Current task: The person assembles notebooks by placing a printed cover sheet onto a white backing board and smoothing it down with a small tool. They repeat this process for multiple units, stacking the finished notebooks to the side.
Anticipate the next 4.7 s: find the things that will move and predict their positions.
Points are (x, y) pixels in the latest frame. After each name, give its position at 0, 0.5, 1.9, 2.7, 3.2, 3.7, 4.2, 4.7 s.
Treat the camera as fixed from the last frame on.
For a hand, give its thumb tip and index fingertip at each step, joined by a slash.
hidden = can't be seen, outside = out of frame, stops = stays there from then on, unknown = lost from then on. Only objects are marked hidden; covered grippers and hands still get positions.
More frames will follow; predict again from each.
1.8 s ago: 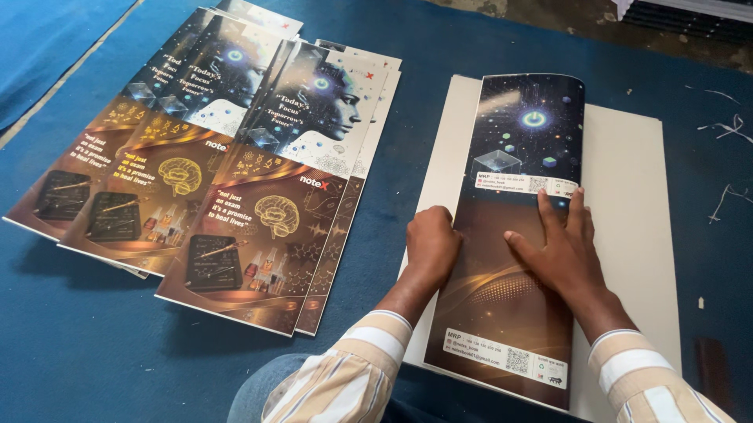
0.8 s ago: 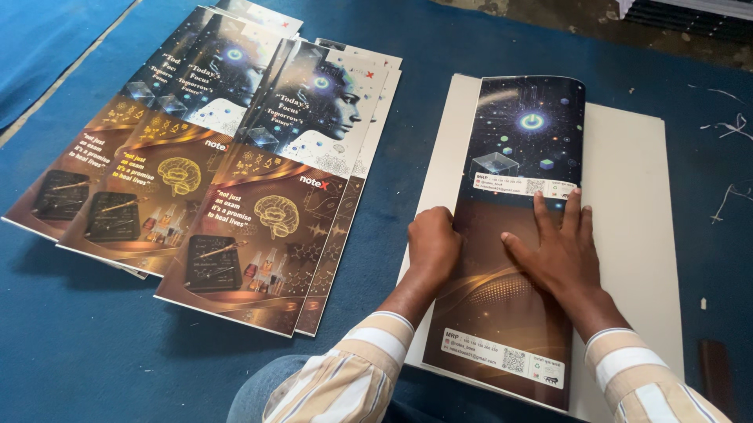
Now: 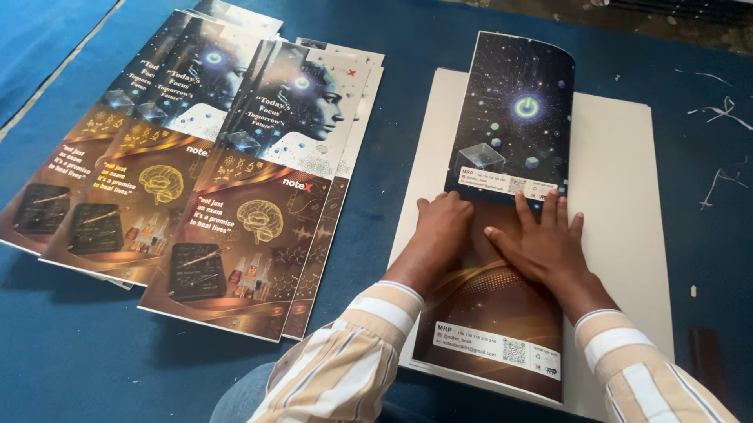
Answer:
printed navy and brown notebook cover: (504, 217) (508, 214) (509, 217) (508, 214) (509, 209) stops
flat dark brown smoothing tool: (707, 362) (707, 362) (649, 243) (570, 220) (578, 167) (578, 126) (574, 90) (573, 82)
left hand: (464, 236)/(463, 222) (471, 226)/(473, 212) (482, 230)/(490, 198) (469, 249)/(495, 195) stops
right hand: (489, 231)/(522, 191) (538, 215)/(549, 190) (653, 259)/(644, 226) (560, 232)/(552, 203) (566, 182)/(561, 155) (569, 143)/(569, 116) (567, 109)/(576, 87) (566, 101)/(577, 83)

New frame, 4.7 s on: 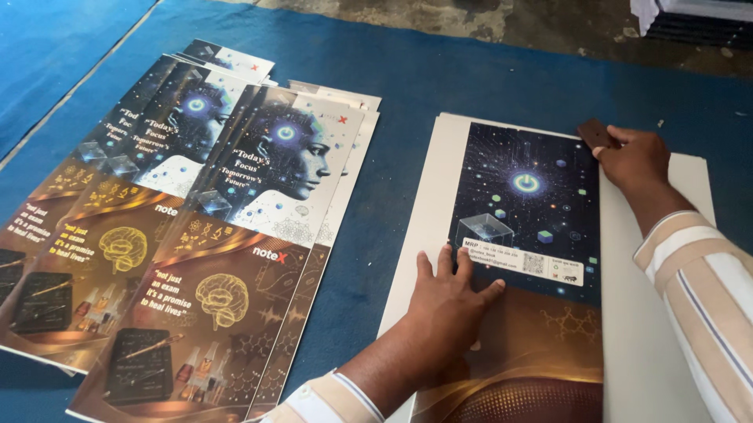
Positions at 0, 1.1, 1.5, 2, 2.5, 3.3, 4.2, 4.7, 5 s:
printed navy and brown notebook cover: (524, 296) (524, 303) (521, 301) (517, 304) (515, 307) (507, 309) (513, 309) (519, 306) (519, 317)
flat dark brown smoothing tool: (602, 139) (593, 223) (585, 260) (570, 314) (571, 376) outside outside outside outside
left hand: (473, 345)/(503, 280) (477, 347)/(508, 281) (476, 344)/(507, 280) (472, 345)/(504, 279) (470, 341)/(501, 278) (463, 338)/(494, 280) (466, 329)/(486, 284) (545, 359)/(530, 331) outside/(555, 344)
right hand: (594, 151)/(608, 130) (586, 235)/(587, 201) (580, 272)/(574, 236) (571, 327)/(562, 288) (568, 391)/(556, 345) outside outside/(603, 400) (752, 422)/outside outside

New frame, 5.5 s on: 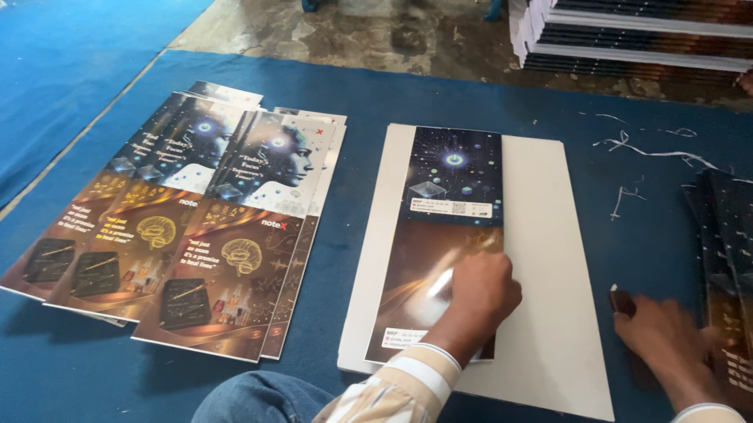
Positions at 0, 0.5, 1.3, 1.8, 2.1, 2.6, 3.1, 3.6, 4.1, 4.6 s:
printed navy and brown notebook cover: (449, 235) (384, 233) (248, 222) stops
printed notebook cover with white reverse: (541, 256) (541, 256) (471, 252) (477, 252) (480, 253) (490, 253) (494, 258) (515, 259) (518, 261) (500, 253)
left hand: (506, 283)/(500, 282) (383, 209)/(386, 202) (171, 249)/(176, 235) (240, 231)/(221, 213) (343, 249)/(329, 237) (385, 255)/(386, 258) (395, 263)/(383, 256) (404, 270)/(396, 244) (405, 272)/(398, 245) (399, 270)/(397, 242)
right hand: (621, 319)/(642, 318) (573, 293)/(597, 296) (552, 306)/(594, 303) (556, 299)/(600, 297) (576, 289)/(603, 285) (598, 290)/(627, 286) (649, 289)/(654, 287) (627, 290)/(645, 294) (643, 286)/(660, 269) (582, 255)/(620, 240)

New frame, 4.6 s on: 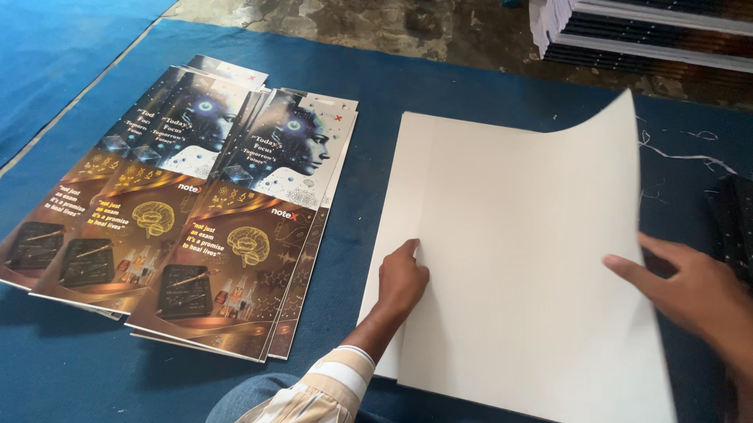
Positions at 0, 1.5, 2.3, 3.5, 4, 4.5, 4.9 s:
printed notebook cover with white reverse: (529, 258) (498, 241) (483, 248) (477, 251) (478, 253) (480, 244) (478, 243)
left hand: (416, 270)/(414, 240) (417, 265)/(415, 253) (426, 261)/(415, 262) (416, 262)/(418, 261) (423, 259)/(418, 253) (445, 265)/(442, 246) (451, 253)/(452, 232)
right hand: (611, 263)/(650, 248) (479, 270)/(513, 200) (450, 272)/(485, 212) (440, 272)/(473, 216) (439, 272)/(472, 218) (448, 269)/(473, 221) (454, 263)/(475, 221)

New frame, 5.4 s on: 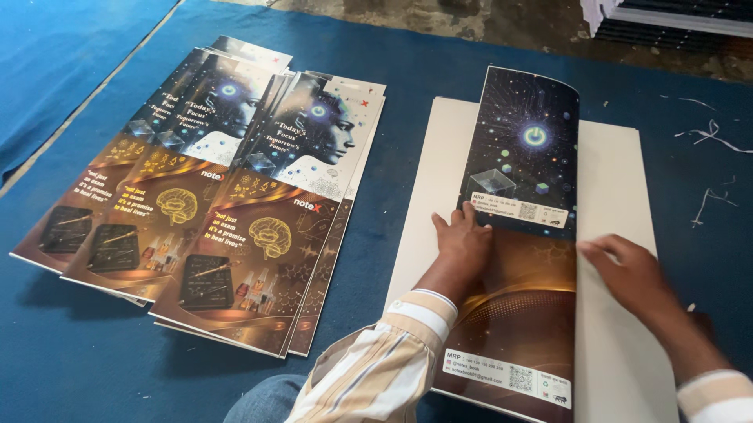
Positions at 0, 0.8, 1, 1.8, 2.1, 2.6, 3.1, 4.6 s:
printed notebook cover with white reverse: (515, 239) (513, 242) (512, 240) (516, 238) (513, 237) (514, 234) (517, 239) (513, 222)
flat dark brown smoothing tool: (705, 333) (711, 373) (697, 334) (565, 274) (571, 247) (571, 198) (567, 161) (562, 97)
left hand: (483, 240)/(485, 229) (489, 241)/(497, 225) (487, 239)/(497, 224) (487, 244)/(500, 223) (486, 248)/(499, 225) (486, 252)/(504, 227) (486, 259)/(505, 227) (478, 259)/(500, 224)
right hand: (581, 248)/(584, 251) (679, 360)/(702, 366) (675, 316)/(691, 316) (551, 286)/(545, 254) (558, 264)/(555, 236) (564, 223)/(563, 198) (564, 189)/(566, 166) (564, 128)/(575, 113)

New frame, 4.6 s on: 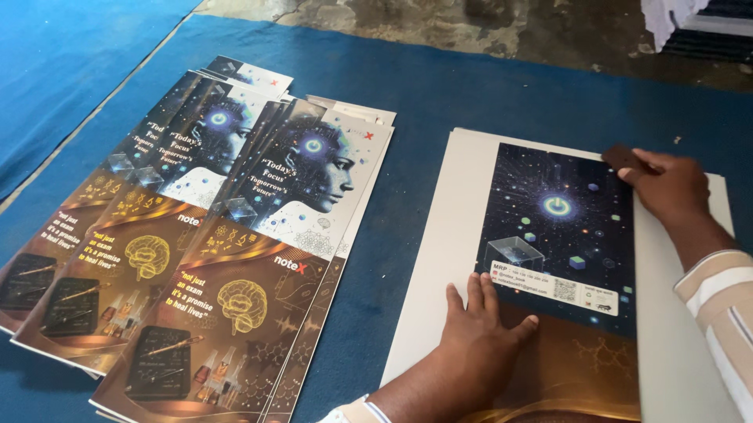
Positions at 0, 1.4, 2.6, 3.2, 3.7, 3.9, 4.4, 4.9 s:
printed notebook cover with white reverse: (553, 317) (558, 331) (550, 337) (544, 331) (547, 333) (546, 335) (551, 347) (542, 332)
flat dark brown smoothing tool: (632, 165) (620, 285) (614, 400) outside outside outside outside outside
left hand: (504, 365)/(534, 316) (490, 373)/(543, 318) (495, 345)/(536, 316) (511, 331)/(528, 311) (510, 329)/(528, 310) (513, 329)/(530, 312) (480, 376)/(534, 320) (537, 356)/(530, 339)
right hand: (622, 174)/(637, 155) (606, 294)/(612, 263) (601, 409)/(600, 369) outside outside outside outside outside

